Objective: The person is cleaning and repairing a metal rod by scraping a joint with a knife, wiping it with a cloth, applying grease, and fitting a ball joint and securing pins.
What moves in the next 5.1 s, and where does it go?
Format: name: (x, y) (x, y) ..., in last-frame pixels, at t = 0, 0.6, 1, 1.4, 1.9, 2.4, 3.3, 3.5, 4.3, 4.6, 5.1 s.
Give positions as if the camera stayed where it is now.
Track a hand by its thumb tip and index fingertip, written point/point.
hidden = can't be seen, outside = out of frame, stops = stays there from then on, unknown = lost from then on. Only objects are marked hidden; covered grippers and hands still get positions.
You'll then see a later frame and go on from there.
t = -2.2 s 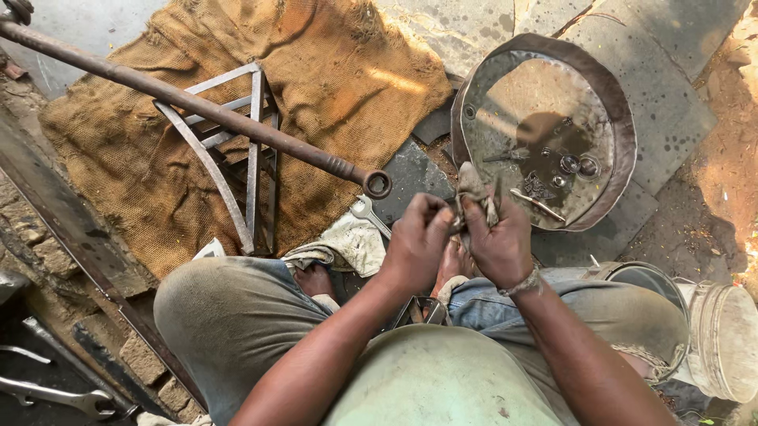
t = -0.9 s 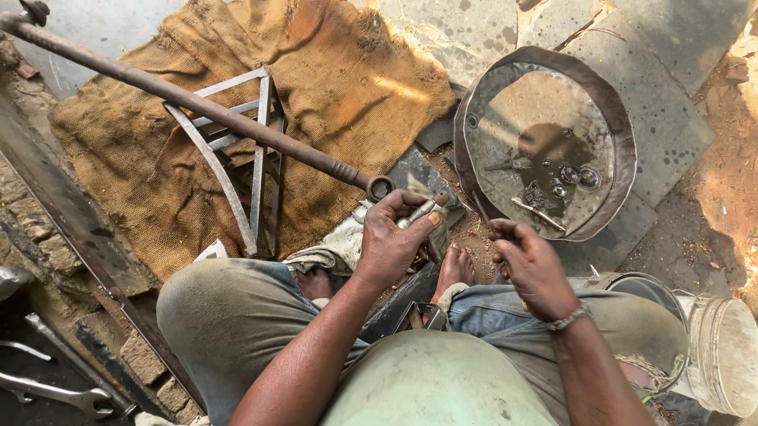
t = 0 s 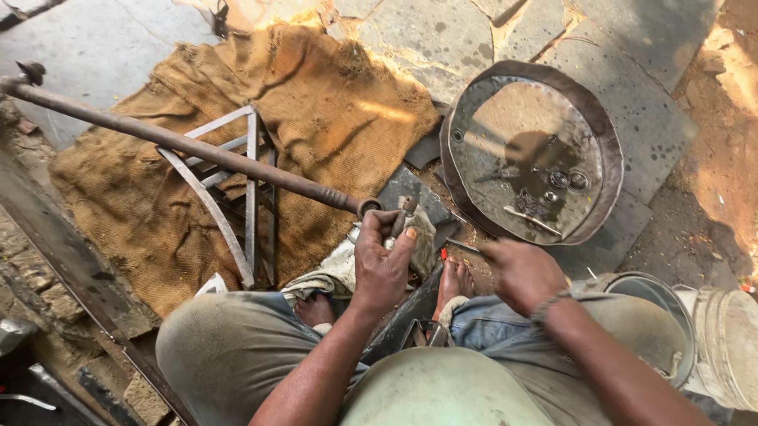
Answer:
knife with yellowish handle: (476, 251) (470, 225) (449, 223) (439, 221) (431, 217) (450, 226) (476, 224) (440, 221) (484, 261) (481, 267) (476, 255)
small dirty grey rag: (420, 243) (417, 245) (420, 249) (420, 255) (424, 253) (421, 256) (423, 240) (421, 249) (421, 251) (430, 252) (425, 265)
steel ball joint stud: (402, 220) (407, 220) (411, 223) (413, 219) (418, 216) (413, 218) (412, 219) (418, 221) (414, 220) (422, 230) (430, 234)
left hand: (412, 230)/(403, 219) (413, 232)/(407, 222) (418, 235)/(413, 224) (409, 231)/(408, 224) (412, 228)/(413, 218) (406, 231)/(407, 227) (411, 234)/(412, 224) (423, 235)/(418, 223) (418, 235)/(415, 224) (426, 239)/(422, 229) (434, 243)/(430, 234)
right hand: (494, 267)/(475, 245) (475, 243)/(466, 226) (452, 235)/(452, 223) (456, 235)/(454, 230) (451, 236)/(448, 224) (464, 242)/(456, 221) (474, 237)/(471, 233) (461, 242)/(457, 227) (480, 254)/(461, 249) (481, 255)/(463, 246) (479, 256)/(463, 242)

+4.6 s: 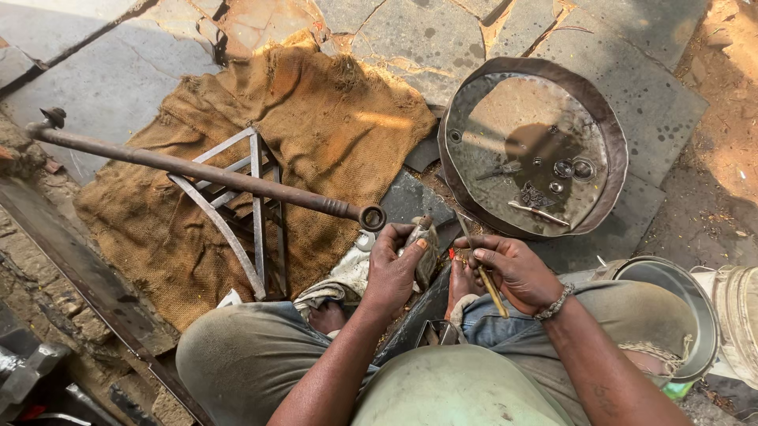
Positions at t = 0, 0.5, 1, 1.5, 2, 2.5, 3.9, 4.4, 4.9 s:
knife with yellowish handle: (480, 265) (473, 253) (472, 254) (464, 254) (463, 241) (476, 235) (465, 223) (465, 224) (430, 224)
small dirty grey rag: (426, 254) (423, 268) (422, 272) (421, 275) (422, 277) (414, 246) (384, 222) (394, 230) (420, 254)
steel ball joint stud: (417, 233) (426, 236) (427, 239) (428, 241) (432, 241) (417, 227) (399, 223) (409, 223) (418, 225)
left hand: (422, 242)/(418, 233) (430, 245)/(426, 236) (430, 247)/(426, 241) (429, 249)/(425, 243) (432, 249)/(431, 244) (418, 239)/(416, 231) (404, 233)/(400, 222) (413, 236)/(409, 227) (408, 232)/(418, 223)
right hand: (478, 253)/(460, 246) (476, 254)/(459, 241) (480, 252)/(467, 236) (474, 257)/(465, 249) (467, 251)/(460, 235) (471, 242)/(473, 242) (476, 246)/(474, 232) (472, 244)/(468, 222) (452, 243)/(451, 226)

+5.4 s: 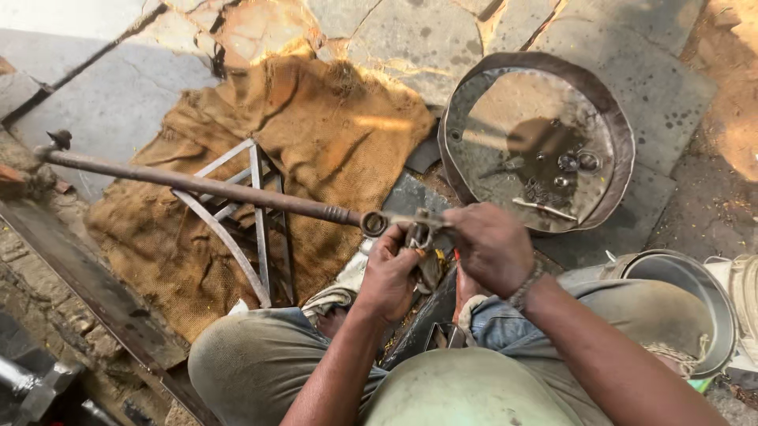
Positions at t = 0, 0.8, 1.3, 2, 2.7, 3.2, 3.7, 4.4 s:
knife with yellowish handle: (434, 222) (471, 221) (463, 217) (448, 234) (453, 233) (443, 221) (440, 226) (447, 233)
small dirty grey rag: (426, 260) (422, 258) (421, 255) (424, 235) (400, 249) (356, 227) (404, 233) (403, 232)
steel ball joint stud: (419, 227) (411, 229) (405, 224) (403, 227) (386, 222) (390, 223) (396, 221) (377, 217)
left hand: (419, 248)/(419, 232) (418, 245)/(416, 220) (413, 236)/(410, 224) (410, 238)/(405, 221) (397, 235)/(388, 219) (397, 237)/(389, 221) (403, 234)/(393, 219) (387, 227)/(378, 213)
right hand: (453, 234)/(453, 222) (477, 242)/(476, 230) (474, 240)/(473, 227) (460, 255)/(459, 227) (459, 247)/(466, 237) (449, 241)/(446, 223) (449, 242)/(447, 226) (460, 251)/(457, 228)

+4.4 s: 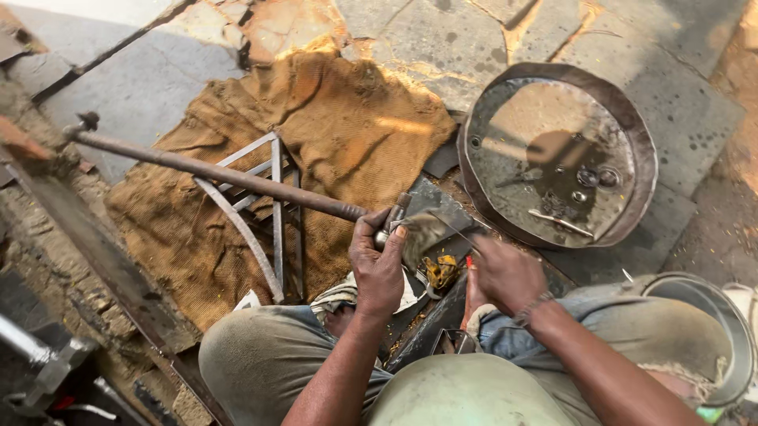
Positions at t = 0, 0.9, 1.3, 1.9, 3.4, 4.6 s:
knife with yellowish handle: (462, 237) (449, 231) (434, 220) (477, 236) (494, 232) (443, 228)
small dirty grey rag: (419, 234) (433, 244) (433, 253) (427, 250) stops
steel ball joint stud: (393, 218) (412, 226) (425, 222) (413, 218) (421, 219) (423, 224)
left hand: (403, 228)/(394, 213) (418, 237)/(412, 222) (419, 238)/(418, 222) (398, 224)/(415, 227) (404, 228)/(421, 229) (421, 235)/(422, 228)
right hand: (474, 255)/(472, 232) (455, 238)/(452, 229) (451, 238)/(449, 223) (482, 245)/(483, 231) (499, 244)/(500, 233) (455, 236)/(464, 235)

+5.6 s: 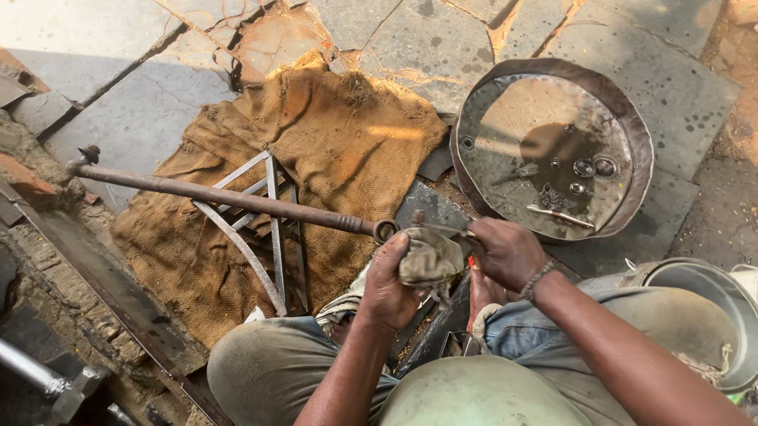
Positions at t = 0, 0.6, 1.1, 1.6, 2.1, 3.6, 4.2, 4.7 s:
knife with yellowish handle: (459, 232) (488, 232) (482, 227) (496, 241) (491, 238) (420, 218) (434, 227) (463, 239)
small dirty grey rag: (429, 259) (413, 261) (409, 258) (412, 254) (412, 255) (421, 254) (422, 266) (417, 251)
steel ball joint stud: (417, 222) (410, 224) (407, 220) (404, 222) (398, 220) (409, 221) (412, 230) (415, 238)
left hand: (400, 236)/(420, 236) (390, 234)/(411, 230) (389, 235)/(404, 233) (395, 232)/(403, 235) (392, 236)/(396, 227) (407, 236)/(411, 232) (407, 242)/(412, 237) (425, 247)/(416, 236)
right hand: (462, 240)/(467, 232) (489, 240)/(498, 239) (489, 243)/(497, 229) (503, 247)/(505, 236) (496, 248)/(495, 236) (445, 232)/(438, 214) (461, 240)/(456, 228) (456, 266)/(454, 266)

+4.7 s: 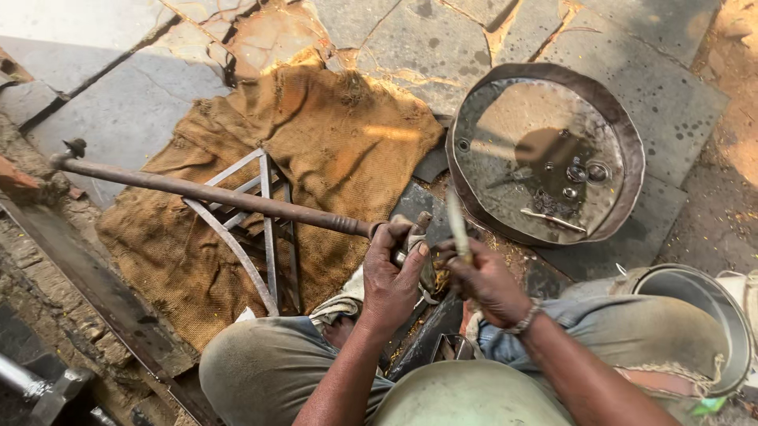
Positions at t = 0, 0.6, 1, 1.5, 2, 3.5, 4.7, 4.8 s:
knife with yellowish handle: (459, 237) (465, 209) (478, 223) (460, 224) (469, 219) (465, 218) hidden hidden
small dirty grey rag: (417, 246) (446, 223) (465, 232) (464, 250) (461, 252) (458, 255) (447, 237) (447, 237)
steel ball joint stud: (416, 233) (444, 244) (451, 264) (445, 268) (444, 266) (445, 236) hidden hidden
left hand: (425, 242)/(416, 231) (440, 262)/(442, 238) (456, 260)/(452, 254) (440, 250)/(442, 250) (429, 245)/(446, 260) (452, 238)/(443, 239) (437, 302)/(433, 277) (435, 307)/(431, 283)
right hand: (452, 263)/(449, 263) (454, 231)/(449, 223) (462, 227)/(468, 232) (453, 228)/(462, 234) (453, 226)/(460, 237) (447, 231)/(450, 241) (562, 207)/(562, 214) (570, 204)/(569, 207)

